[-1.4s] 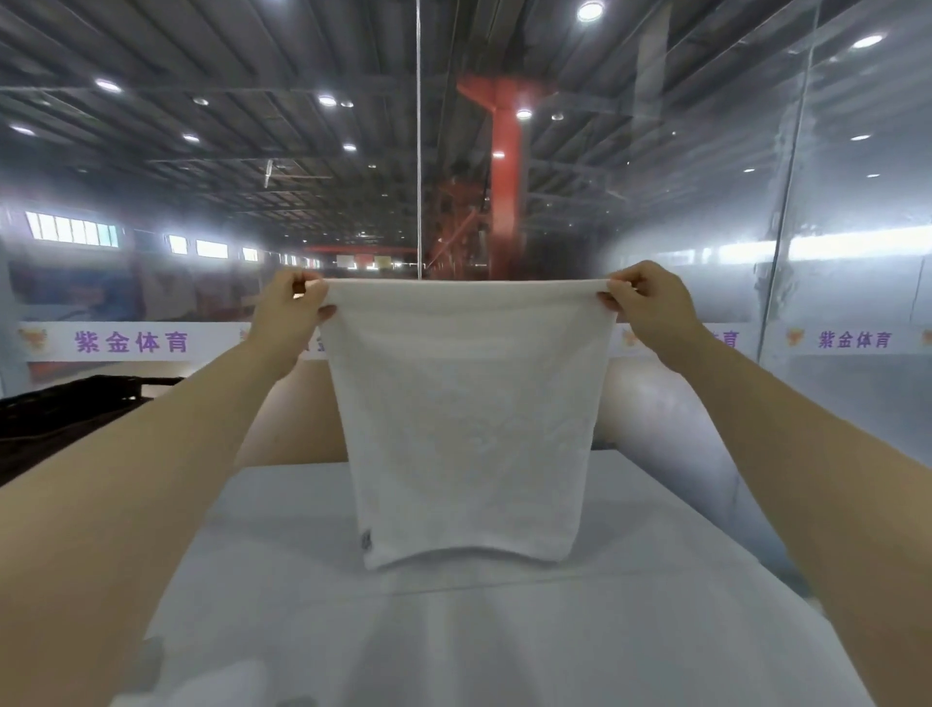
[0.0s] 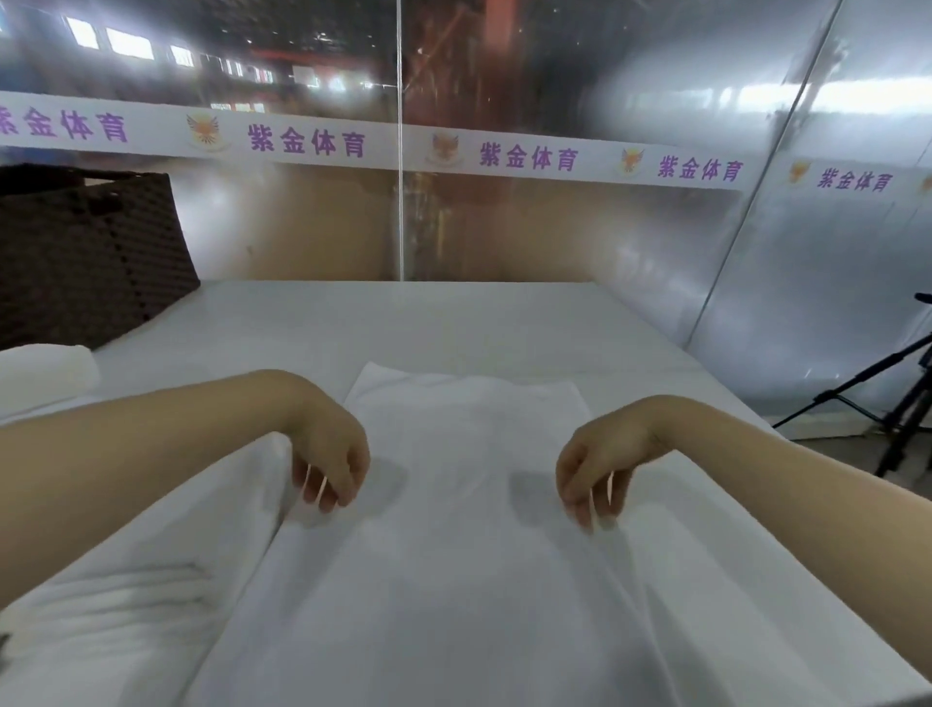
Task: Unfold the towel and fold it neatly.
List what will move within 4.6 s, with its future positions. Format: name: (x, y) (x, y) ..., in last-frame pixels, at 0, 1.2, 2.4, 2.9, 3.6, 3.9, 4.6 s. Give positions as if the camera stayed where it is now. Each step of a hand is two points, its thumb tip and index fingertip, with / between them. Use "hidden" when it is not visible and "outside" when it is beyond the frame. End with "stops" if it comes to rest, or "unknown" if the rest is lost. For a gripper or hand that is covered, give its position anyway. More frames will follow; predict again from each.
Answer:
white towel: (451, 547) (467, 505) (470, 426) (469, 481) (480, 498) (481, 505) (477, 511)
left hand: (342, 504)/(331, 507) (383, 379)/(391, 371) (362, 274)/(363, 280) (328, 435)/(329, 434) (307, 524)/(311, 526) (315, 544)/(319, 547) (455, 474)/(459, 440)
right hand: (571, 502)/(575, 512) (576, 394)/(581, 402) (599, 283)/(598, 287) (608, 454)/(604, 461) (631, 555)/(628, 551) (637, 571)/(640, 575) (487, 468)/(479, 438)

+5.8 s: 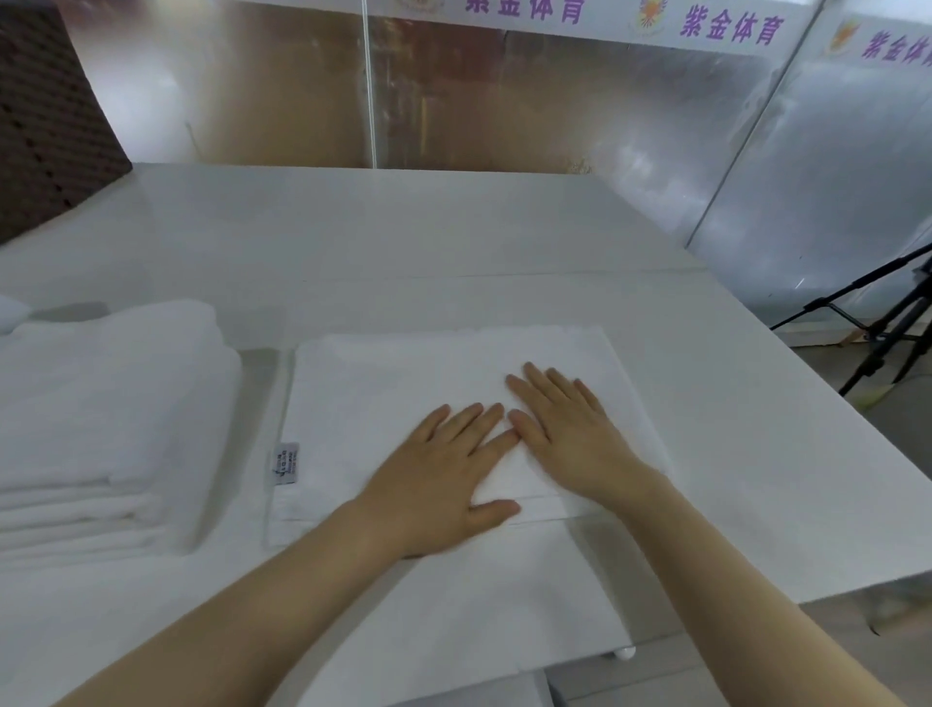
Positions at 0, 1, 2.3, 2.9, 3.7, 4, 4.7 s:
white towel: (451, 415) (462, 428) (308, 410) (311, 445) (326, 430) (326, 430) (364, 436)
left hand: (516, 498)/(519, 419) (655, 481)/(659, 464) (262, 467)/(247, 472) (254, 485)/(269, 465) (361, 425)/(330, 368) (342, 391)/(338, 351) (340, 322)/(337, 334)
right hand: (517, 408)/(515, 366) (577, 343)/(598, 354) (283, 268)/(291, 257) (256, 348)/(257, 315) (359, 297)/(371, 286) (355, 397)/(367, 345) (373, 328)/(412, 343)

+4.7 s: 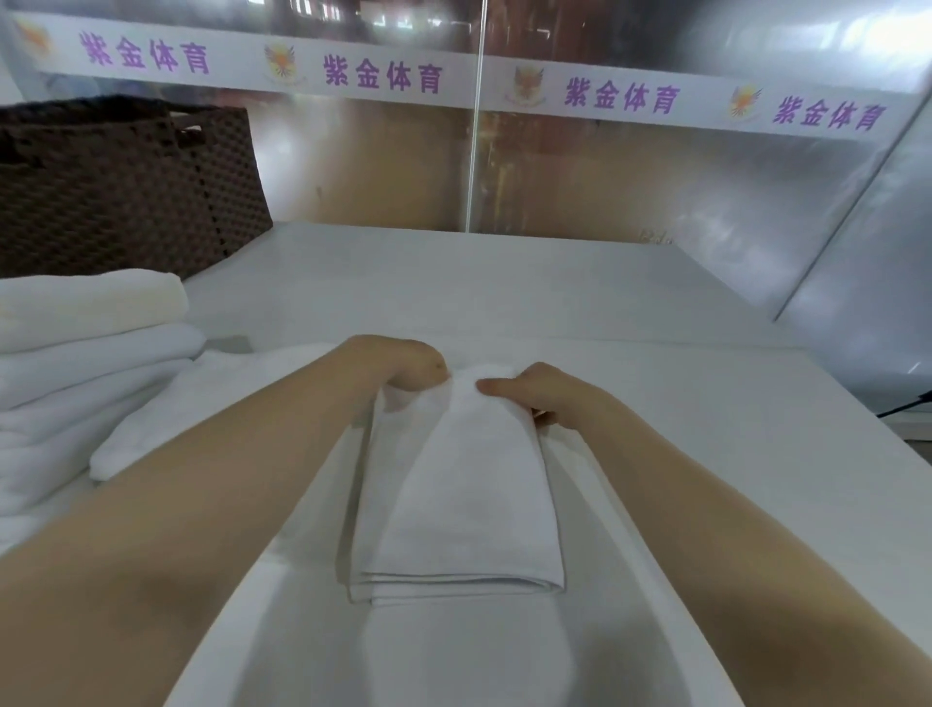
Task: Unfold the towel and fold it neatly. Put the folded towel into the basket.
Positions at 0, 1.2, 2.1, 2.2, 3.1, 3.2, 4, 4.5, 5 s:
white towel: (459, 481) (279, 219) (237, 369) stops
dark brown woven basket: (128, 189) (128, 189) (128, 189) (128, 189) (185, 180) (219, 181) (516, 228) (569, 280) (570, 277)
left hand: (445, 373)/(438, 383) (182, 222)/(209, 168) (132, 202)/(164, 187) (96, 168)/(119, 148) (97, 141)/(111, 120) (129, 144)/(140, 131) (478, 203)/(457, 220) (551, 322)/(528, 345) (521, 231)/(497, 209)
right hand: (474, 382)/(502, 398) (358, 251)/(333, 196) (223, 216)/(210, 188) (208, 188)/(198, 160) (176, 130)/(205, 150) (237, 137)/(262, 156) (654, 208)/(664, 241) (798, 311)/(809, 332) (708, 245)/(705, 228)

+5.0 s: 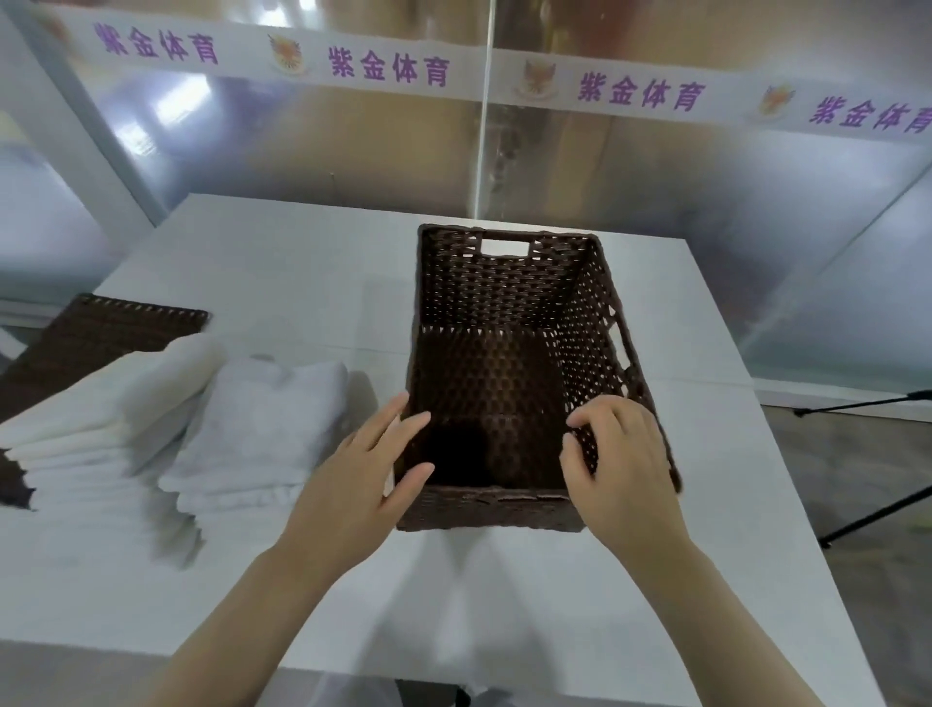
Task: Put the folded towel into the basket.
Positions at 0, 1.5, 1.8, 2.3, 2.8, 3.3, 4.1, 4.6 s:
white towel: (262, 426) (255, 424) (238, 438) (204, 346) (395, 177) (503, 344) (476, 298) hidden
short stack of folded white towels: (240, 525) (286, 456) (272, 462) (224, 380) (402, 254) (564, 373) (550, 340) (515, 340)
left hand: (430, 460)/(429, 409) (221, 445)/(245, 400) (208, 420)/(236, 413) (173, 338)/(205, 317) (369, 160)/(376, 107) (532, 323)/(518, 301) (483, 324)/(485, 309) (456, 305)/(458, 266)
right hand: (575, 440)/(575, 428) (325, 407)/(314, 426) (304, 431)/(308, 423) (270, 346)/(275, 329) (478, 223)/(490, 216) (561, 331)/(560, 321) (496, 323)/(513, 302) (477, 377)/(489, 317)

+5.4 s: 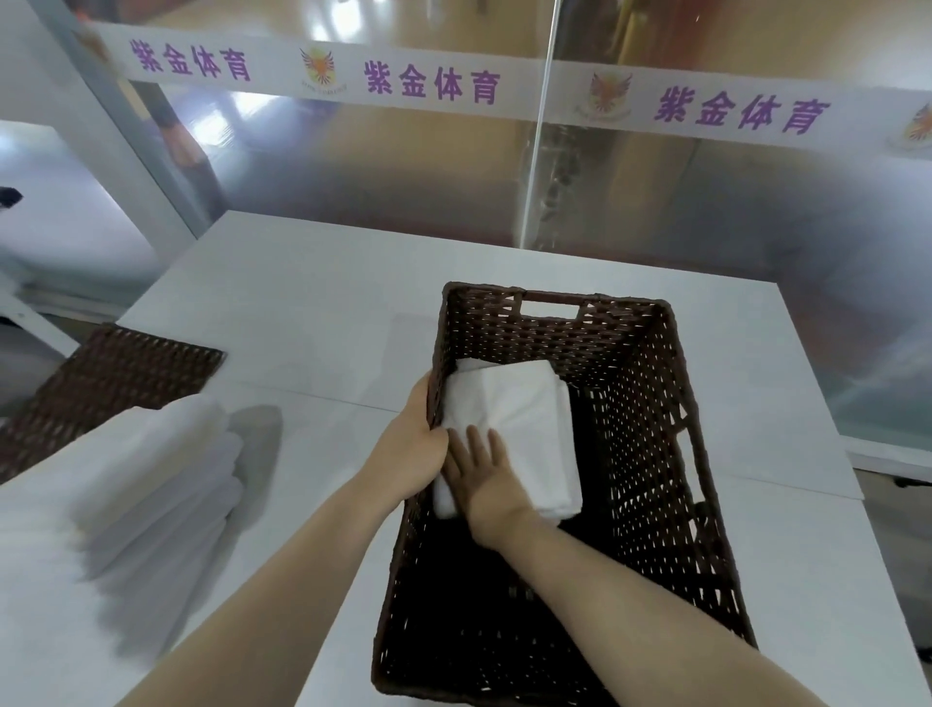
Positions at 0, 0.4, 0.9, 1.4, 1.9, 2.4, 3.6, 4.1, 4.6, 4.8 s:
short stack of folded white towels: (510, 434) (519, 429) (520, 440) (510, 435) (442, 459) stops
tall stack of white and cream towels: (109, 532) (109, 532) (109, 532) (109, 532) (109, 532) (109, 532) (121, 527) (253, 513) (547, 482) (585, 539)
left hand: (434, 433)/(447, 367) (440, 425)/(451, 363) (452, 420)/(453, 360) (451, 415)/(448, 360) (349, 414)/(348, 372) (50, 432)/(73, 408) outside unknown
right hand: (469, 501)/(444, 437) (452, 505)/(454, 422) (598, 454)/(560, 477) (576, 438)/(545, 466) (444, 379)/(486, 333) (188, 507)/(216, 486) (162, 514)/(151, 518) unknown

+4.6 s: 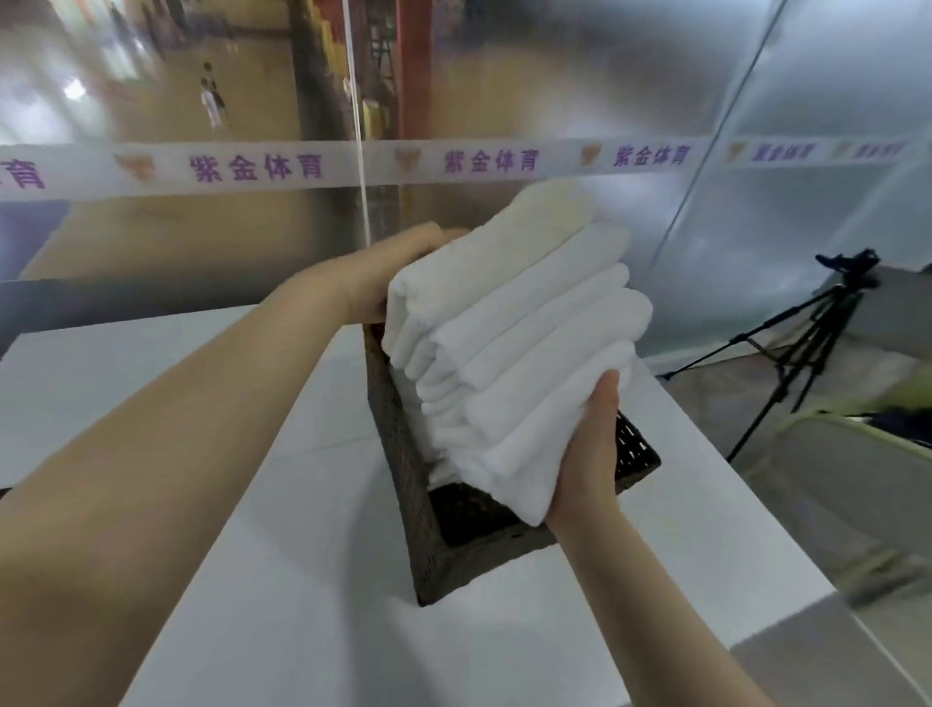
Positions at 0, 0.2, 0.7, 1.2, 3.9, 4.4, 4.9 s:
tall stack of white and cream towels: (513, 350) (537, 388) (515, 445) (523, 454) (511, 616) (499, 620) (499, 630)
left hand: (468, 262)/(479, 290) (538, 271)/(544, 301) (524, 365)/(504, 389) (541, 375)/(518, 391) unknown
right hand: (605, 367)/(556, 362) (620, 393)/(588, 395) (540, 459)/(546, 458) (534, 479)/(566, 458) (565, 664)/(574, 635) (547, 496)/(536, 495) (508, 527)/(503, 545)

